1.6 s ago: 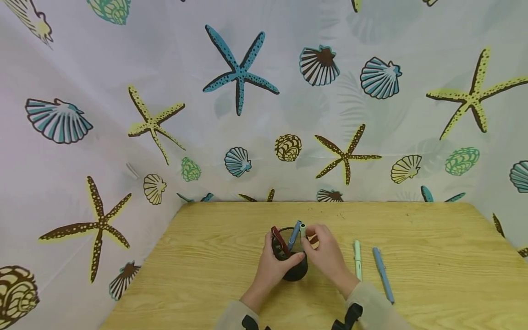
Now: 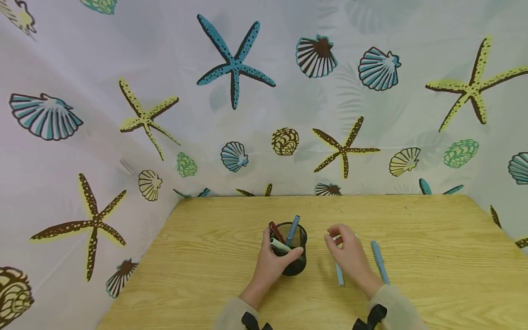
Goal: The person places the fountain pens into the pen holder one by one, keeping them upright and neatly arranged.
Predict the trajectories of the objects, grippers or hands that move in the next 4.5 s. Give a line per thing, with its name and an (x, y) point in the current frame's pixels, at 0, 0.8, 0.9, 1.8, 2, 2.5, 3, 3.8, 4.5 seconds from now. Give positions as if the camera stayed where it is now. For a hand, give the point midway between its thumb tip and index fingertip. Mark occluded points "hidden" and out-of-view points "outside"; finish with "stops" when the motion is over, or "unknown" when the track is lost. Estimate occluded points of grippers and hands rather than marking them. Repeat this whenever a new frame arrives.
dark blue fountain pen: (382, 267) (382, 267) (382, 267) (382, 267) (381, 268) (380, 268) (381, 266) (381, 264) (379, 256)
right hand: (305, 227) (318, 228) (319, 228) (348, 233) (350, 239) (351, 247) (353, 247) (354, 243) (351, 231)

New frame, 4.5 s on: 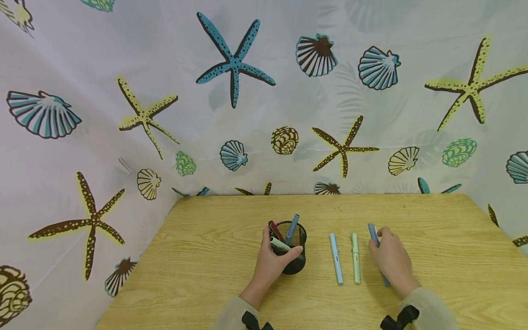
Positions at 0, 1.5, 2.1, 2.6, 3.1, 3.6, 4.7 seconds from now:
dark blue fountain pen: (379, 255) (355, 233) (337, 225) (323, 220) (313, 217) (308, 220) (296, 238)
right hand: (350, 230) (329, 215) (315, 209) (303, 206) (295, 203) (292, 206) (290, 217)

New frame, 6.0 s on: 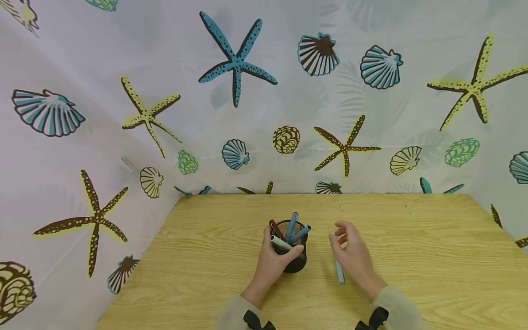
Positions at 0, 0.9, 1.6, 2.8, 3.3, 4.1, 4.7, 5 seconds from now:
light green fountain pen: hidden (357, 257) (357, 257) (356, 254) (355, 250) (352, 241) (350, 229) (345, 222)
right hand: (311, 223) (328, 228) (330, 240) (330, 237) (329, 233) (327, 221) (325, 213) (322, 208)

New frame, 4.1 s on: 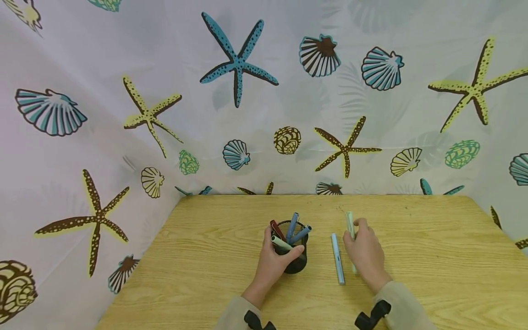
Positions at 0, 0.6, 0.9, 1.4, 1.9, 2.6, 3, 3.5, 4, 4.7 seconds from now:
light green fountain pen: (352, 242) (350, 229) (345, 223) (333, 217) (319, 216) (312, 221) (309, 226) (299, 239) stops
right hand: (328, 221) (326, 213) (323, 208) (312, 206) (301, 206) (296, 209) (295, 213) (290, 226) (299, 224) (307, 222)

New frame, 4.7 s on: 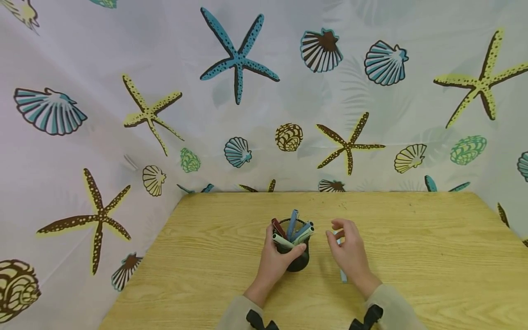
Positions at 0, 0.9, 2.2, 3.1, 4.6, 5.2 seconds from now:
light blue fountain pen: (342, 257) (341, 257) (342, 255) (342, 248) (333, 235) (328, 225)
right hand: (309, 220) (315, 228) (317, 240) (317, 233) (309, 222) (305, 215)

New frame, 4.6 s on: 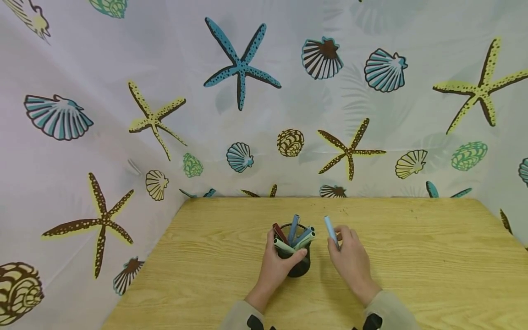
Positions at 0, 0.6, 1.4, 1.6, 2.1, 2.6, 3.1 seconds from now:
light blue fountain pen: (335, 240) (329, 229) (315, 222) (309, 225) (300, 232) (296, 238) (291, 248)
right hand: (310, 227) (307, 219) (299, 209) (292, 211) (283, 219) (280, 222) (288, 220)

